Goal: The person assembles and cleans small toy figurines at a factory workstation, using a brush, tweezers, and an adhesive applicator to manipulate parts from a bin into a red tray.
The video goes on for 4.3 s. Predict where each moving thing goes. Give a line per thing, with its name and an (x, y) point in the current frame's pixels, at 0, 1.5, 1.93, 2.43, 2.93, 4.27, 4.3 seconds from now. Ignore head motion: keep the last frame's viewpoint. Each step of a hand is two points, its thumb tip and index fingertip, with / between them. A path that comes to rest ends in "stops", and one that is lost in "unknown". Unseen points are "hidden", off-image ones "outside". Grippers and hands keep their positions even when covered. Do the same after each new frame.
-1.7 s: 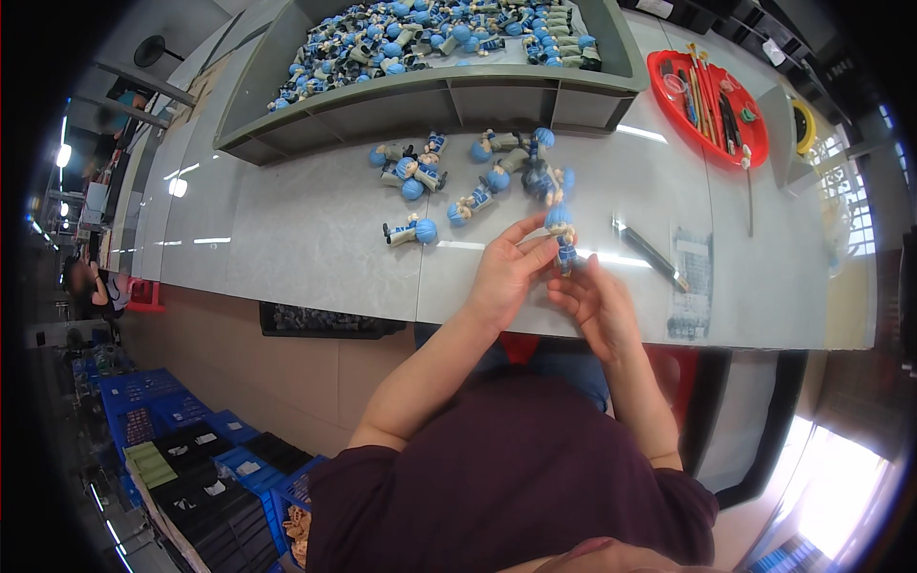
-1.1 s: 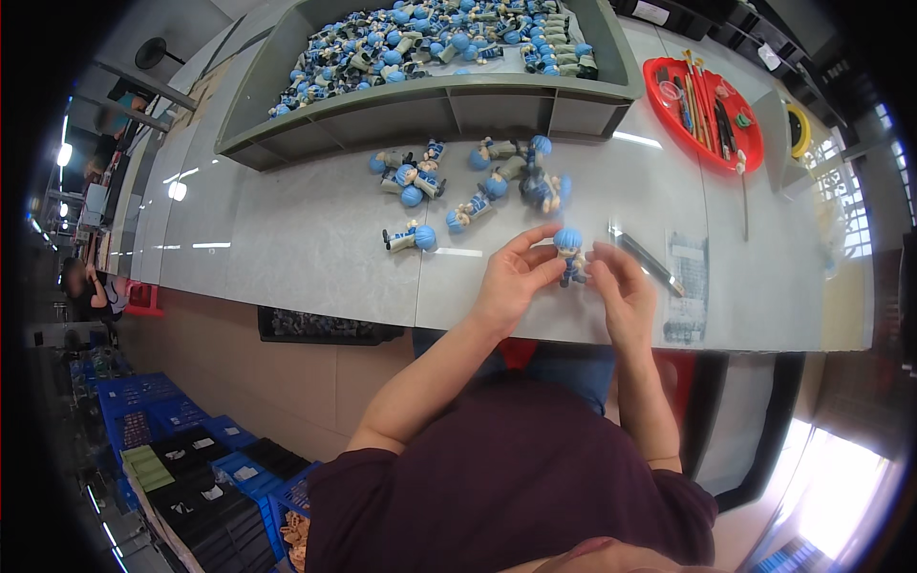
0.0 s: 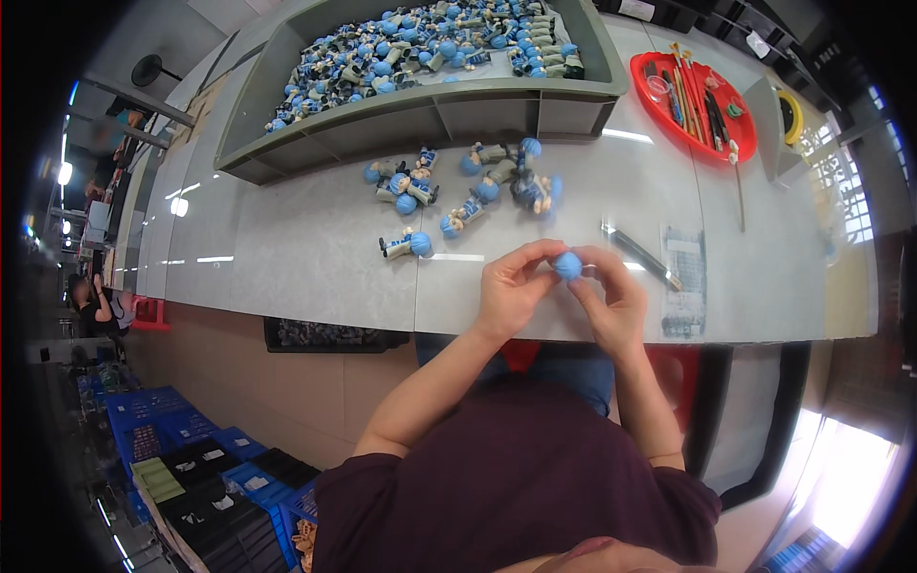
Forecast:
blue-haired toy figurine: (567, 268) hidden hidden (773, 236) stops
blue-haired toy figurine: (527, 188) (527, 188) (534, 203) (541, 222) (558, 246) (551, 240) (550, 241)
left hand: (558, 274)/(562, 246) (566, 283)/(574, 267) (516, 202)/(542, 180) (534, 243)/(526, 213) (543, 269)/(548, 239) (534, 253)/(536, 217) (534, 254)/(536, 217)
right hand: (572, 284)/(579, 254) (779, 228)/(782, 229) (759, 209)/(767, 198) (563, 261)/(568, 232) (568, 244)/(567, 218) (569, 257)/(565, 234) (569, 257)/(565, 234)

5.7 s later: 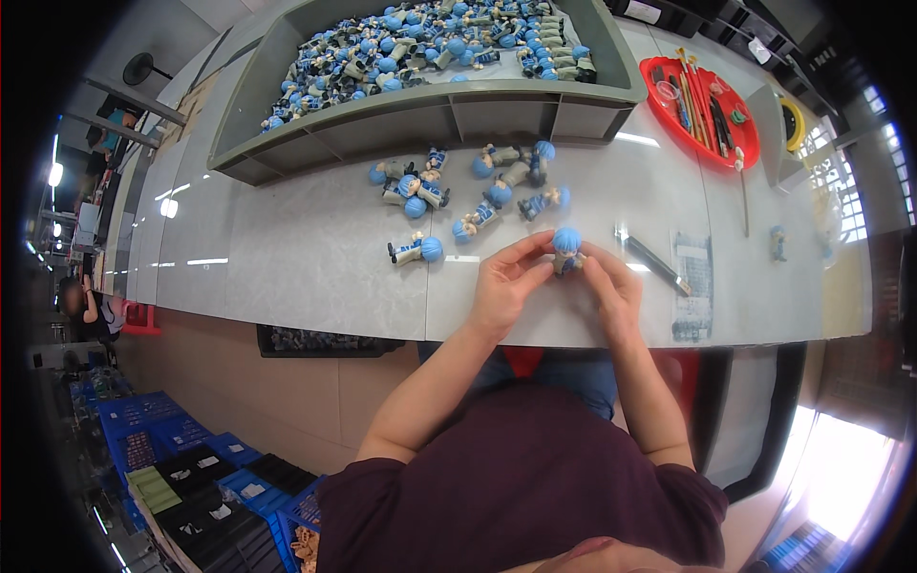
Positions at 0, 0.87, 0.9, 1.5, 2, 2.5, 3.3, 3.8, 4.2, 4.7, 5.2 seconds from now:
blue-haired toy figurine: (566, 252) (568, 251) (567, 251) (569, 251) (563, 248) (557, 247) stops
left hand: (550, 270)/(552, 233) (553, 270)/(552, 230) (553, 270)/(552, 230) (553, 269)/(552, 229) (550, 266)/(550, 227) (537, 250)/(551, 227) (529, 247)/(549, 228) (531, 249)/(552, 230) (532, 248)/(546, 222) stops
right hand: (589, 261)/(575, 246) (589, 259)/(576, 244) (589, 258)/(576, 244) (589, 259)/(577, 243) (569, 274)/(574, 245) (561, 281)/(580, 242) (553, 289)/(577, 239) (554, 288)/(578, 238) (566, 277)/(573, 246) stops

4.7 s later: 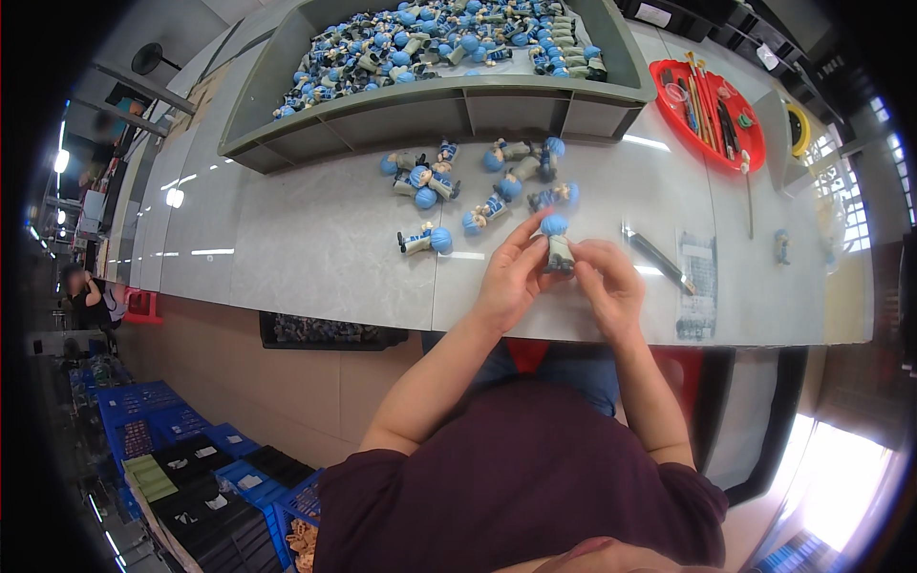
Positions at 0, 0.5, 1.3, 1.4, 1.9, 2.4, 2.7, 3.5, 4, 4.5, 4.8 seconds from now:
wooden swab stick with white tip: (749, 195) (749, 195) (749, 195) (749, 195) (749, 195) (749, 195) (749, 195) (746, 187) (748, 186) (749, 185) (738, 156)
right hand: (578, 268)/(575, 249) (576, 269)/(577, 245) (583, 270)/(583, 247) (583, 278)/(578, 252) (590, 265)/(580, 240) (591, 258)/(575, 239) (606, 256)/(607, 227) (748, 175)/(758, 176) (754, 174)/(761, 170) (753, 181)/(760, 176) (738, 150)/(743, 140)

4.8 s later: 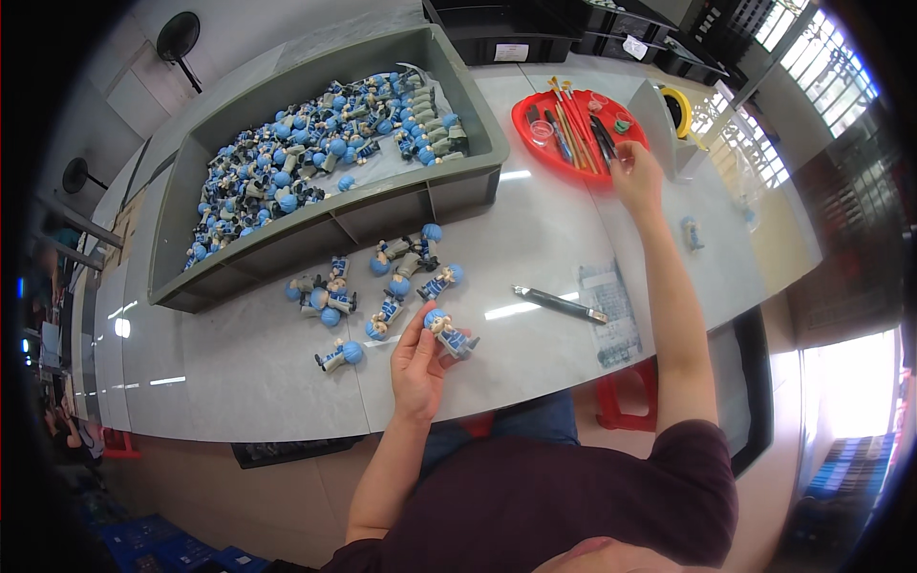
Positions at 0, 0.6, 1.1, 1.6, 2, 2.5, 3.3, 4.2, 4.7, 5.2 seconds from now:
blue-haired toy figurine: (449, 334) (448, 334) (451, 325) (456, 325) (459, 324) stops
wooden swab stick with white tip: (619, 168) (621, 180) (638, 194) (616, 228) (592, 280) (574, 302) (557, 307) (632, 201) (632, 201) (633, 214)
left hand: (424, 330)/(432, 303) (426, 332)/(432, 305) (431, 325)/(436, 297) (435, 323)/(439, 295) (444, 325)/(441, 294) (463, 338)/(446, 294) (474, 349)/(452, 299) (466, 347)/(456, 312) (475, 348)/(459, 309) (474, 348)/(453, 305)
right hand: (618, 161)/(621, 149) (621, 172)/(624, 161) (641, 201)/(645, 196) (616, 227)/(612, 207) (588, 275)/(572, 256) (567, 299)/(551, 288) (564, 309)/(543, 279) (631, 196)/(629, 188) (627, 203)/(636, 189) (569, 272)/(574, 249)

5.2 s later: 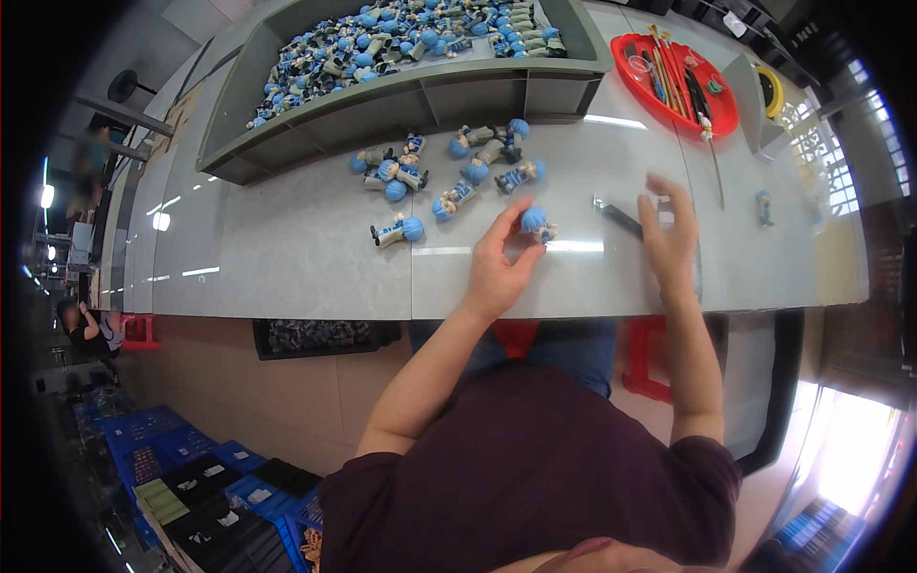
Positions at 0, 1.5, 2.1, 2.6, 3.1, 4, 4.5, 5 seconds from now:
blue-haired toy figurine: (537, 226) (550, 242) (783, 343) hidden hidden (773, 296) stops
left hand: (540, 252)/(528, 202) (554, 250)/(545, 207) (640, 312)/(657, 302) (624, 306)/(642, 296) (629, 307)/(647, 295) (696, 386)/(688, 381) (751, 402)/(747, 402) (703, 391)/(687, 395)
right hand: (650, 199)/(659, 177) (569, 279)/(586, 241) (782, 343)/(787, 340) (765, 291)/(766, 287) (763, 291)/(764, 289) (613, 372)/(631, 358) (736, 418)/(753, 430) (760, 453)/(755, 453)

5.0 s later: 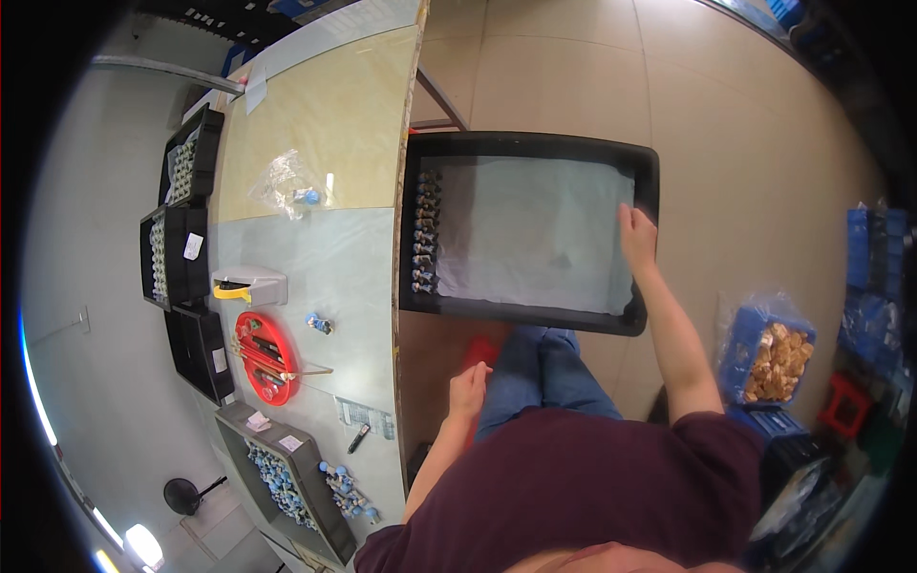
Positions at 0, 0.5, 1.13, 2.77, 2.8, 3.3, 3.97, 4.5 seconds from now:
left hand: (482, 367)/(489, 373) (442, 366)/(451, 372) (604, 342)/(596, 347) (573, 108)/(571, 115) (563, 100)/(559, 106) outside (383, 13)/(387, 15) (310, 35)/(314, 37)

